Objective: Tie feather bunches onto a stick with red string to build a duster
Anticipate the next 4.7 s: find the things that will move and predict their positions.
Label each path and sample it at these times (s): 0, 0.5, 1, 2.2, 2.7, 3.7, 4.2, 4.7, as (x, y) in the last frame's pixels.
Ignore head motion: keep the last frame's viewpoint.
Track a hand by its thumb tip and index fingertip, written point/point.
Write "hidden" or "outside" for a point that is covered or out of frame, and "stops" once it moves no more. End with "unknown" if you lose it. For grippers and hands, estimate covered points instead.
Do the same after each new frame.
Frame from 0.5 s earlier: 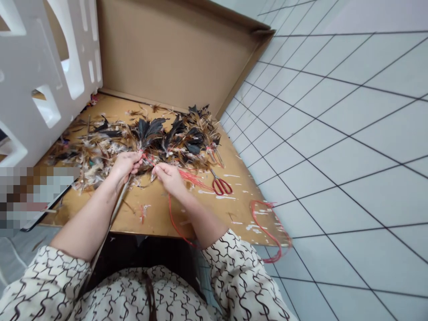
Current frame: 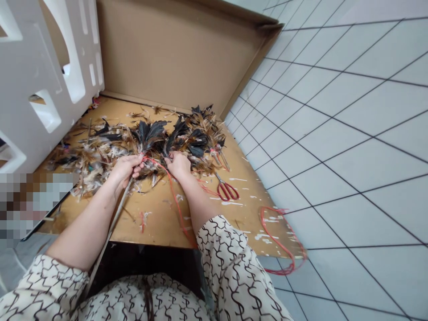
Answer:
stick with black feather head: (137, 169) (138, 167) (139, 168) (142, 171) (143, 172) (143, 172) (148, 170) (149, 167)
long red string: (178, 210) (178, 210) (178, 210) (178, 210) (178, 210) (176, 213) (180, 222) (178, 230)
black feather bunch: (175, 136) (176, 137) (193, 136) (158, 140) (159, 140) (157, 139) (166, 140) (173, 144)
left hand: (148, 156)/(144, 161) (147, 157)/(144, 161) (151, 156)/(145, 162) (151, 158)/(148, 171) (154, 162)/(151, 165) (155, 165)/(149, 171) (160, 165)/(154, 164) (149, 166)/(153, 156)
right hand: (166, 158)/(167, 159) (169, 161)/(169, 163) (176, 149)/(178, 152) (147, 165)/(151, 169) (148, 167)/(152, 172) (157, 159)/(159, 161) (151, 165)/(153, 168) (150, 158)/(151, 170)

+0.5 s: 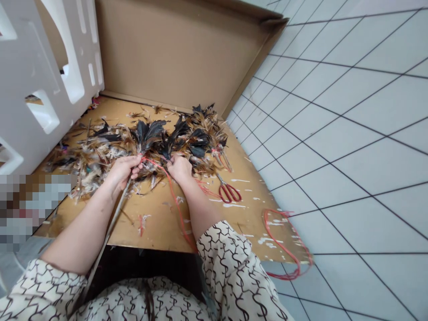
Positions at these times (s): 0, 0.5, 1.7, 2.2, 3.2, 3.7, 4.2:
stick with black feather head: (136, 169) (136, 169) (140, 173) (141, 173) (141, 174) (146, 171) (147, 168)
long red string: (179, 210) (179, 210) (179, 210) (179, 210) (174, 218) (178, 227) (175, 236)
black feather bunch: (175, 137) (193, 136) (157, 140) (157, 141) (155, 140) (164, 140) (172, 145)
left hand: (145, 158)/(142, 163) (149, 157)/(143, 163) (149, 159)/(146, 172) (153, 163)/(149, 166) (153, 167)/(147, 173) (158, 167)/(152, 165) (147, 167)/(151, 157)
right hand: (169, 162)/(169, 163) (175, 150)/(177, 153) (145, 166)/(149, 170) (146, 168)/(150, 173) (156, 159)/(158, 163) (149, 166)/(151, 170) (147, 159)/(149, 171)

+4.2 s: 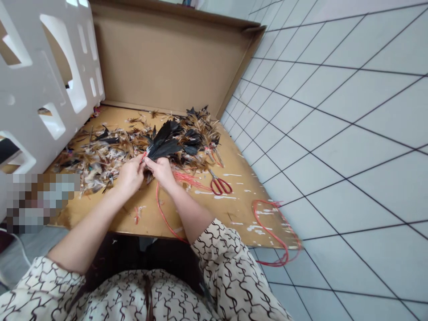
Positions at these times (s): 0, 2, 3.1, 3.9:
stick with black feather head: (142, 164) (144, 176) (135, 160) (135, 159)
long red string: (161, 212) hidden (186, 192) (170, 189)
left hand: (142, 163)/(146, 155) (148, 176)/(152, 173) (138, 153)/(137, 153) (137, 153)/(136, 153)

